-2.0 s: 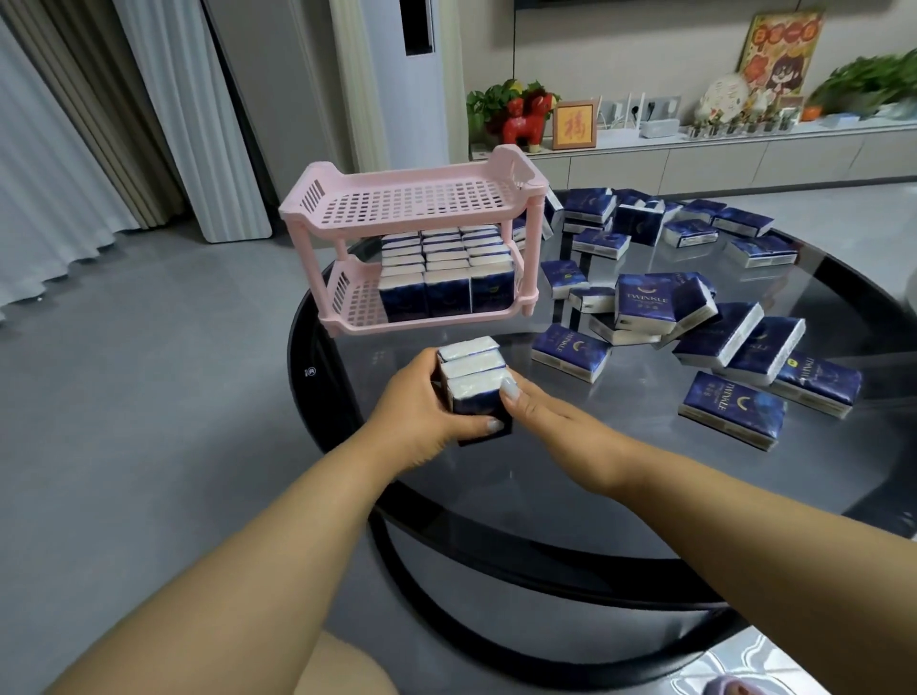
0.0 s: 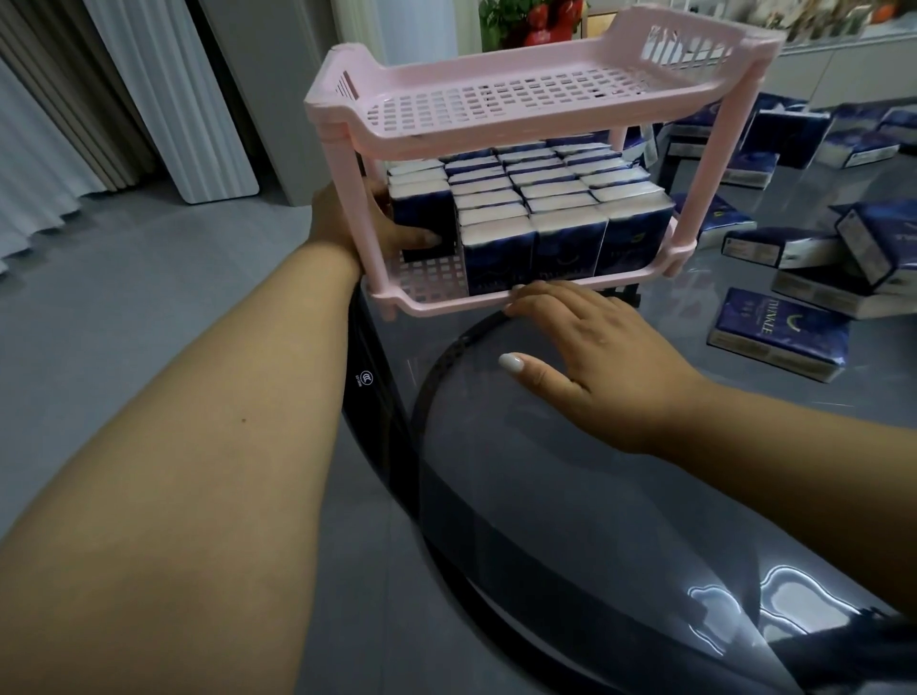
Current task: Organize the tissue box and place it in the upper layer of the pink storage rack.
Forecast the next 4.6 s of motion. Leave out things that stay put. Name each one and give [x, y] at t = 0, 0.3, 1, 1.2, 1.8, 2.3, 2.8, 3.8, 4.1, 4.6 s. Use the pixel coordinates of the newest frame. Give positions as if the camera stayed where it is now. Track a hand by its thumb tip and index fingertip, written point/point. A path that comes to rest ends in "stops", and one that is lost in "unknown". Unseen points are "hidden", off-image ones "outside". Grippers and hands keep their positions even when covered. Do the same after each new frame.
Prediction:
blue tissue pack: [781, 332] [781, 332] [781, 332] [731, 313] [909, 364] [812, 385] [705, 328] [785, 349] [802, 363] [806, 346]
blue tissue pack: [884, 244] [884, 244] [884, 244] [884, 244] [884, 244] [857, 289] [876, 290] [805, 374] [786, 416] [793, 407]
right hand: [508, 351]/[502, 297] [507, 349]/[504, 297] [585, 304]/[595, 266] [705, 321]/[733, 283] [859, 415]/[876, 289] [888, 288]/[904, 264] [887, 299]/outside [853, 353]/[823, 281] [841, 424]/[788, 324] [811, 406]/[774, 322]

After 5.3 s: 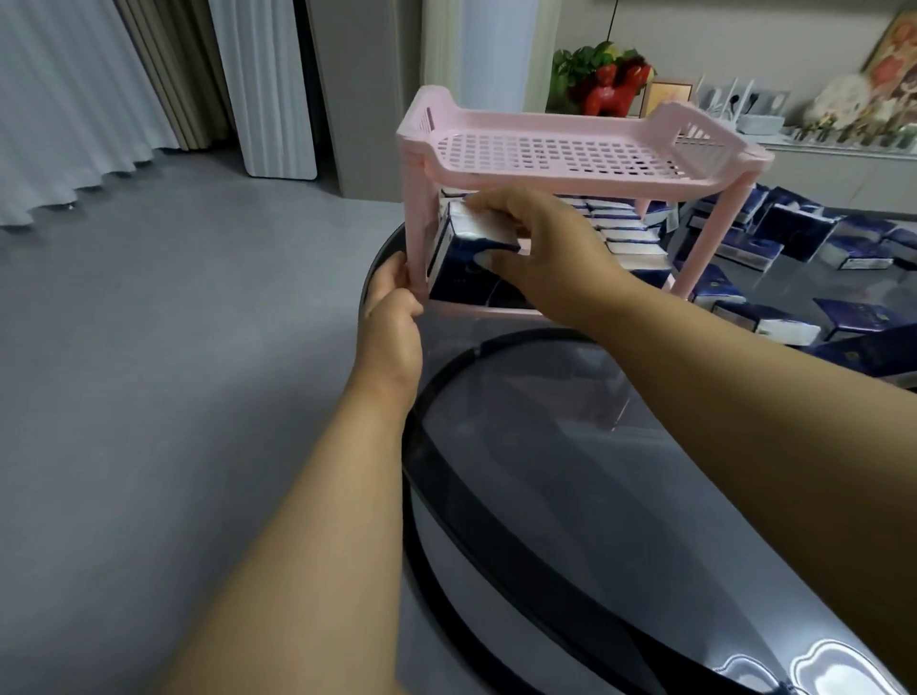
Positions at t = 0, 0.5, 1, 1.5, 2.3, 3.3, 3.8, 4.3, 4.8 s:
blue tissue pack: [470, 219] [459, 218] [451, 222] [461, 226] stops
blue tissue pack: [470, 264] [456, 256] [451, 253] [468, 254] stops
blue tissue pack: [767, 322] [767, 322] [767, 322] [767, 322] [671, 392] [596, 390] [583, 329] [569, 339] [499, 225]
blue tissue pack: [797, 377] [797, 377] [797, 377] [797, 377] [730, 444] [660, 413] [593, 387] [571, 388] [483, 274]
left hand: [417, 311]/[416, 256] [424, 290]/[420, 246] [445, 269]/[438, 243] [444, 276]/[435, 247] [576, 354]/[584, 328] [663, 415]/[613, 320] [582, 386]/[566, 298] [578, 411]/[553, 329] [384, 230]/[434, 241]
right hand: [475, 254]/[468, 198] [463, 240]/[454, 199] [477, 239]/[471, 213] [526, 285]/[537, 246] [692, 441]/[670, 368] [643, 374]/[648, 360] [629, 346]/[617, 297] [572, 378]/[545, 308] [494, 267]/[490, 206]

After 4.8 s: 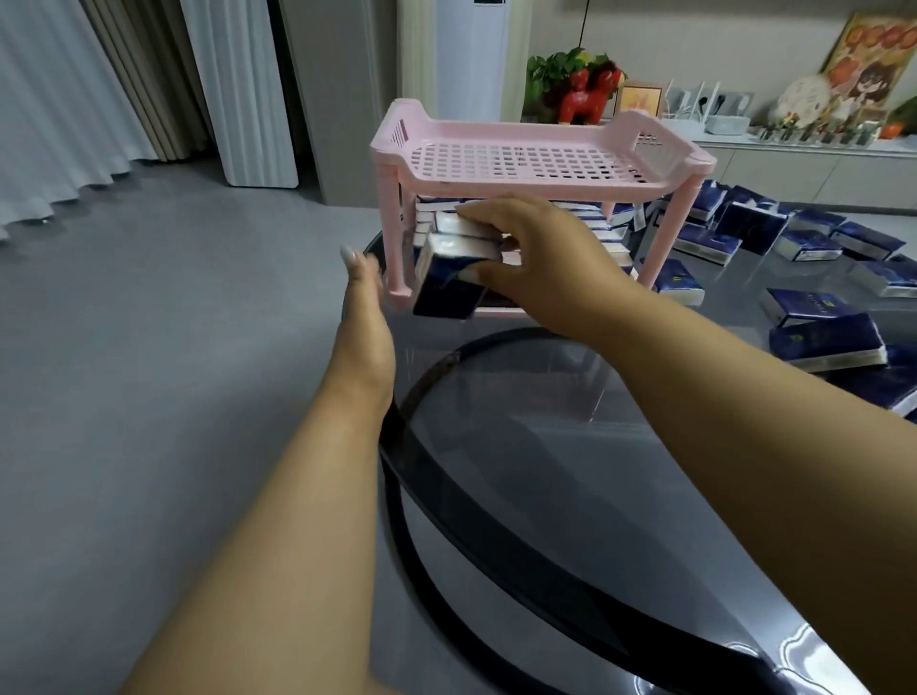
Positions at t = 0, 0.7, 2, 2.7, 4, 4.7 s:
blue tissue pack: [467, 229] [430, 245] [435, 251] [444, 254] stops
blue tissue pack: [828, 344] [828, 344] [828, 344] [828, 344] [823, 361] [830, 383]
blue tissue pack: [877, 387] [877, 387] [877, 387] [877, 387] [778, 359] [768, 368]
blue tissue pack: hidden hidden hidden hidden [752, 387] [697, 371]
left hand: [360, 237]/[410, 245] [378, 243]/[427, 241] [390, 238]/[418, 241] [529, 285]/[483, 267] [747, 398]/[711, 345] [705, 372]/[681, 393]
right hand: [465, 268]/[459, 212] [455, 257]/[436, 226] [447, 274]/[453, 251] [587, 279]/[598, 256] [809, 321]/[776, 333] [853, 468]/[865, 443]

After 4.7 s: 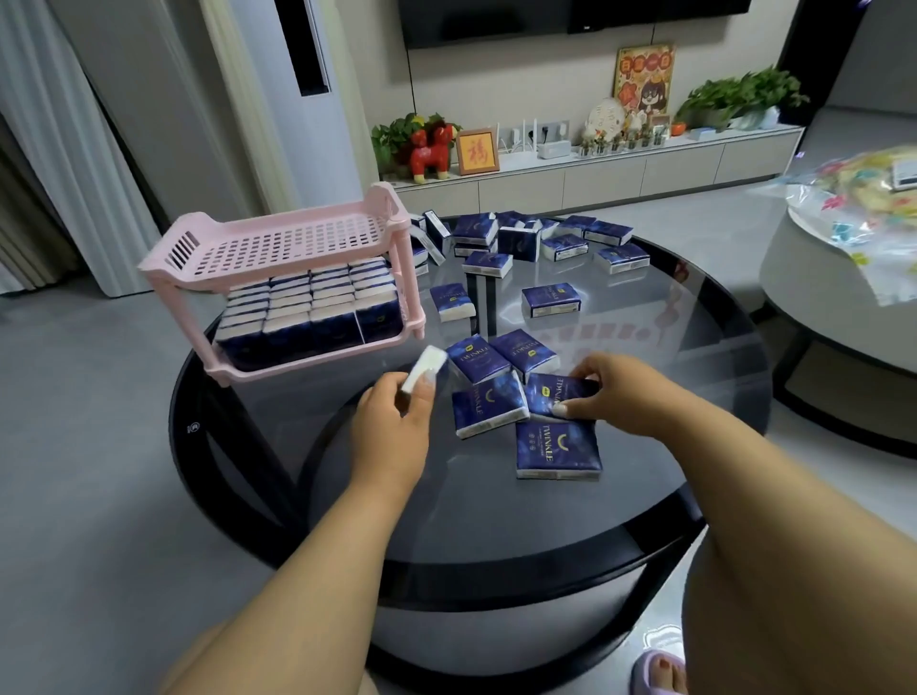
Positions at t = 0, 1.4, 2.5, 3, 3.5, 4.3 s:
blue tissue pack: [490, 403] [476, 407] [417, 412] [405, 401] [306, 189] [348, 208]
blue tissue pack: [560, 396] [393, 401] [392, 384] [387, 368] [285, 146] [339, 172]
blue tissue pack: [423, 371] [376, 382] [388, 373] [387, 357] [282, 141] [338, 168]
left hand: [421, 370]/[423, 390] [400, 400]/[374, 371] [431, 431]/[390, 370] [420, 422]/[389, 363] [313, 204]/[290, 162] [350, 214]/[342, 184]
right hand: [549, 409]/[568, 388] [465, 402]/[532, 404] [423, 361]/[423, 358] [411, 329]/[383, 358] [416, 213]/[395, 246] [403, 217]/[396, 247]

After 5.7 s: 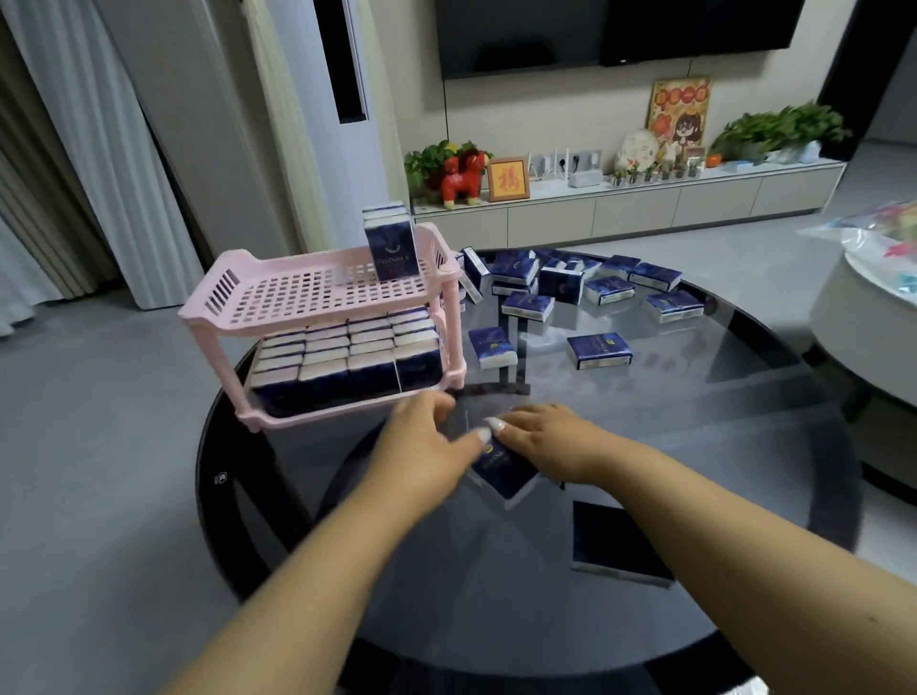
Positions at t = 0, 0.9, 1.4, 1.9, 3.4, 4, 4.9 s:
blue tissue pack: hidden [508, 442] [479, 503] [484, 492] [483, 455] [469, 457] [370, 221]
blue tissue pack: [503, 470] [437, 477] [445, 470] [454, 467] [467, 439] [456, 443] [359, 206]
blue tissue pack: [619, 542] [619, 542] [619, 542] [619, 549] [495, 506] [483, 500] [385, 259]
left hand: [487, 433]/[458, 404] [431, 467]/[424, 463] [483, 507]/[458, 476] [474, 523]/[449, 467] [498, 523]/[469, 443] [490, 526]/[462, 444] [391, 280]/[354, 228]
right hand: [485, 420]/[484, 420] [513, 442]/[529, 388] [487, 466]/[455, 418] [597, 580]/[596, 521] [527, 431]/[497, 406] [509, 437]/[455, 433] [466, 408]/[475, 442]

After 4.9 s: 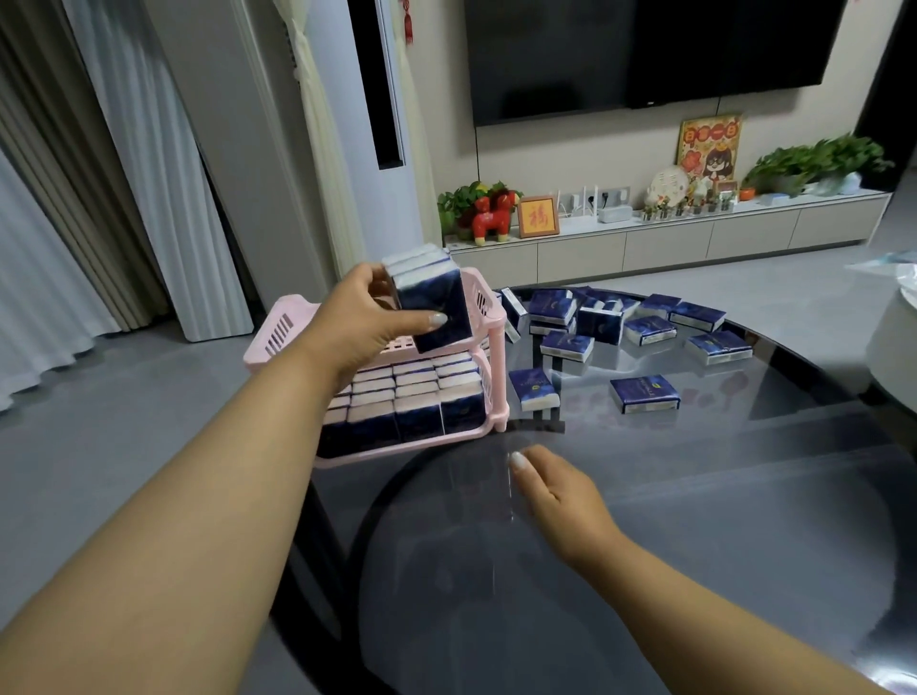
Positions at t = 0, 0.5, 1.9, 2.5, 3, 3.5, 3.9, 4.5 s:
blue tissue pack: [414, 259] [429, 265] [436, 272] stops
blue tissue pack: [437, 308] [443, 305] [447, 308] [458, 300] stops
blue tissue pack: [645, 393] [645, 393] [645, 393] [645, 393] [622, 400] [517, 411] [444, 305] [452, 313]
left hand: [444, 328]/[406, 278] [448, 324]/[425, 283] [458, 327]/[413, 286] [529, 307]/[503, 290] [542, 393]/[541, 402] [520, 404]/[523, 404] [441, 307]/[424, 279] [443, 326]/[445, 289]
right hand: [514, 454]/[522, 488] [511, 456]/[514, 481] [509, 456]/[518, 484] [587, 400]/[599, 412] [604, 407]/[630, 390] [519, 458]/[521, 371] [483, 345]/[494, 293] [480, 350]/[491, 304]

